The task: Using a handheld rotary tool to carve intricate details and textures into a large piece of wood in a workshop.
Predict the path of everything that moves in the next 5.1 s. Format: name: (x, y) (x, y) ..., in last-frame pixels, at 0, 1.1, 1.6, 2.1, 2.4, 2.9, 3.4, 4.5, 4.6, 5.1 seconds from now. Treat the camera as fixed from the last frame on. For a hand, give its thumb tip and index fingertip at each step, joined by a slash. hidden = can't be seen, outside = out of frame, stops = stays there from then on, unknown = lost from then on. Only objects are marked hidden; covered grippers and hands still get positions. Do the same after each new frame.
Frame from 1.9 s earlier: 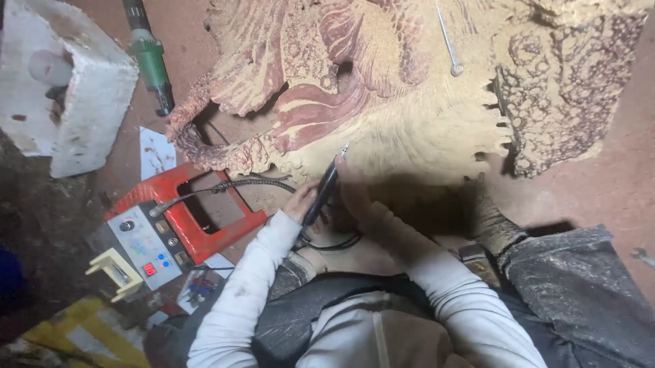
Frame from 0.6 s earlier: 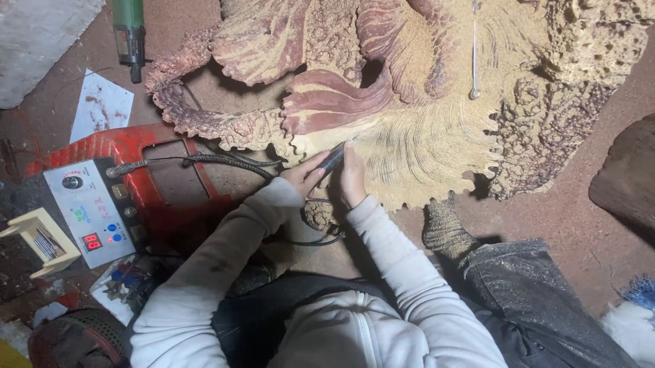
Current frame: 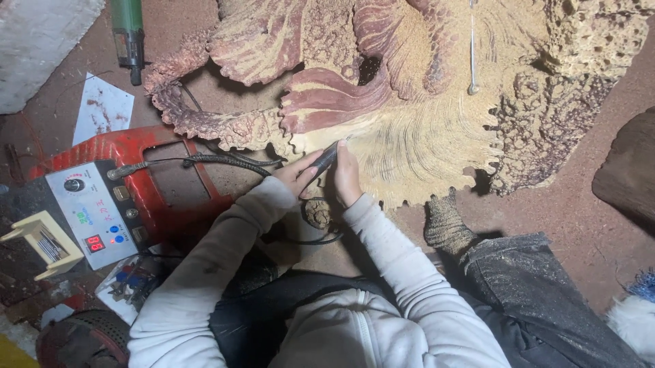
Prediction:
black rotary carving handpiece: (321, 164) (314, 165) (312, 167) (311, 169) (309, 171) (307, 175) (305, 181) (309, 198) (312, 205) (320, 202)
left hand: (315, 170)/(321, 152) (307, 171)/(316, 152) (308, 171)/(313, 152) (306, 171)/(310, 155) (309, 176)/(314, 159) (306, 179)/(308, 163) (309, 187)/(309, 168) (311, 205)/(306, 185) (309, 210)/(307, 190) (330, 200)/(330, 194)
right hand: (337, 141)/(328, 155) (337, 143)/(325, 157) (333, 145)/(319, 160) (332, 147)/(315, 164) (329, 148)/(312, 166) (325, 149)/(310, 170) (321, 151)/(308, 175) (306, 168)/(307, 180) (308, 182)/(308, 189) (321, 167)/(314, 181)

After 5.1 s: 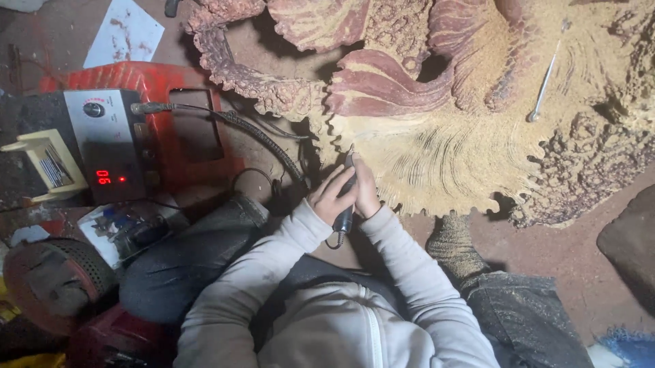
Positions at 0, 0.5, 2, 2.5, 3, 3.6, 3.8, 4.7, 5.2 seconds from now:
black rotary carving handpiece: (346, 192) (345, 190) (323, 195) (315, 200) (412, 178) (419, 168) (420, 169) (417, 170) (412, 172)
left hand: (357, 193)/(360, 187) (352, 184)/(352, 184) (340, 199)/(343, 186) (318, 196)/(322, 179) (425, 185)/(432, 177) (433, 172)/(440, 166) (437, 173)/(443, 166) (433, 172)/(439, 169) (428, 174)/(434, 171)
right hand: (354, 155)/(342, 167) (352, 150)/(340, 163) (342, 157)/(329, 164) (333, 157)/(331, 173) (436, 143)/(413, 159) (444, 136)/(417, 150) (444, 136)/(416, 151) (443, 136)/(411, 149) (437, 137)/(406, 152)

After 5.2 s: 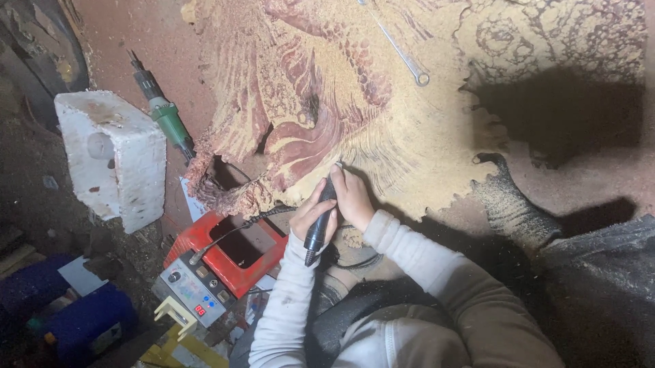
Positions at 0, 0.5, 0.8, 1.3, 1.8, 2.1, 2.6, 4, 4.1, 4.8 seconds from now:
black rotary carving handpiece: (321, 214) (321, 215) (320, 216) (317, 218) (313, 219) (307, 224) (316, 218) (316, 212) (316, 212) (311, 216)
left hand: (334, 208)/(337, 203) (334, 211)/(337, 205) (334, 211)/(337, 205) (331, 214)/(335, 207) (328, 216)/(330, 209) (317, 226)/(320, 219) (322, 224)/(323, 216) (313, 223)/(313, 218) (313, 223)/(313, 218) (308, 226)/(307, 220)
right hand: (334, 165)/(331, 187) (334, 167)/(330, 189) (335, 170)/(331, 190) (333, 172)/(328, 192) (329, 174)/(326, 194) (321, 187)/(320, 204) (337, 174)/(337, 184) (345, 166)/(343, 175) (346, 165)/(344, 175) (339, 169)/(337, 180)

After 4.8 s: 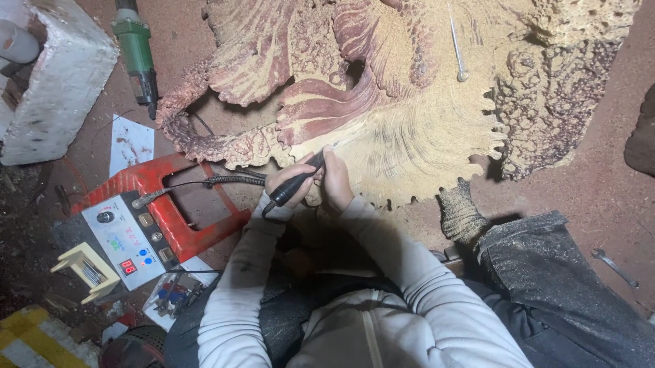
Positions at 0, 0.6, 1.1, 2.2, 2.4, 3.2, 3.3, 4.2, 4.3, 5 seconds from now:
black rotary carving handpiece: (297, 179) (292, 181) (288, 185) (302, 193) (301, 194) (295, 202) (294, 202) (295, 206) (294, 206) (297, 212)
left hand: (311, 178)/(314, 171) (307, 178)/(311, 171) (305, 182)/(308, 176) (314, 188)/(317, 184) (314, 190)/(316, 184) (306, 186)/(314, 168) (307, 187)/(317, 169) (310, 197)/(312, 189) (310, 199)/(312, 190) (314, 210)/(314, 193)
right hand: (327, 147)/(317, 159) (324, 149)/(315, 159) (318, 152)/(310, 164) (325, 155)/(312, 169) (327, 154)/(314, 170) (325, 160)/(316, 169) (311, 156)/(313, 170) (316, 165)/(307, 179) (317, 166)/(305, 181) (312, 173)/(303, 189)

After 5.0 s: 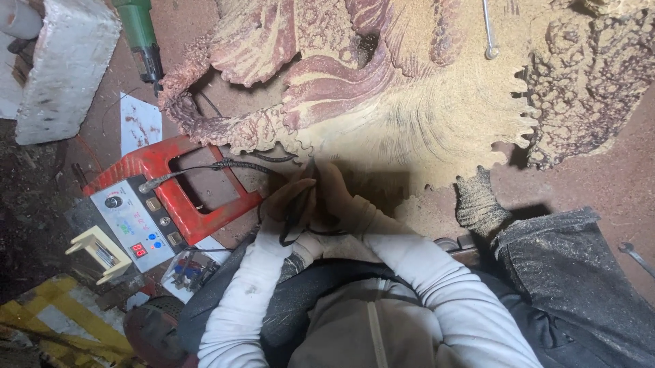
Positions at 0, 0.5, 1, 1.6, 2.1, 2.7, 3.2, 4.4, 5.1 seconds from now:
black rotary carving handpiece: (299, 199) (323, 202) (327, 195) (312, 198) (306, 207) (313, 189) (348, 155) (360, 146) (350, 151)
left hand: (316, 200)/(316, 182) (331, 195)/(328, 185) (327, 187)/(323, 179) (323, 193)/(319, 189) (318, 207)/(319, 197) (336, 178)/(321, 167) (371, 155)/(374, 142) (380, 140)/(387, 132) (373, 143)/(377, 136)
right hand: (315, 157)/(306, 174) (325, 162)/(318, 169) (330, 155)/(324, 163) (316, 155)/(312, 168) (311, 161)/(307, 177) (331, 155)/(318, 164) (370, 114)/(355, 135) (384, 100)/(360, 126) (372, 108)/(351, 134)

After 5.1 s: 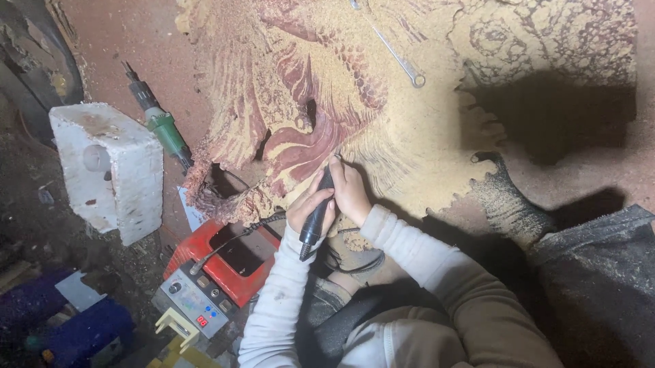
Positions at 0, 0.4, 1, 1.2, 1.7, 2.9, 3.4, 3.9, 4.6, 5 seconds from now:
black rotary carving handpiece: (318, 209) (315, 213) (317, 211) (316, 213) (313, 215) (305, 219) (302, 219) stops
left hand: (332, 199)/(335, 192) (329, 206)/(332, 198) (332, 204)/(335, 197) (330, 206)/(333, 199) (326, 211)/(329, 203) (320, 215)/(322, 208) (318, 216)/(320, 209) (316, 218)/(319, 211) stops
right hand: (334, 158)/(329, 184) (331, 163)/(327, 188) (335, 163)/(331, 185) (335, 165)/(331, 187) (332, 168)/(329, 193) (327, 177)/(322, 203) (325, 177)/(320, 204) (325, 178)/(319, 203) (324, 181)/(318, 207) (322, 183)/(318, 208)

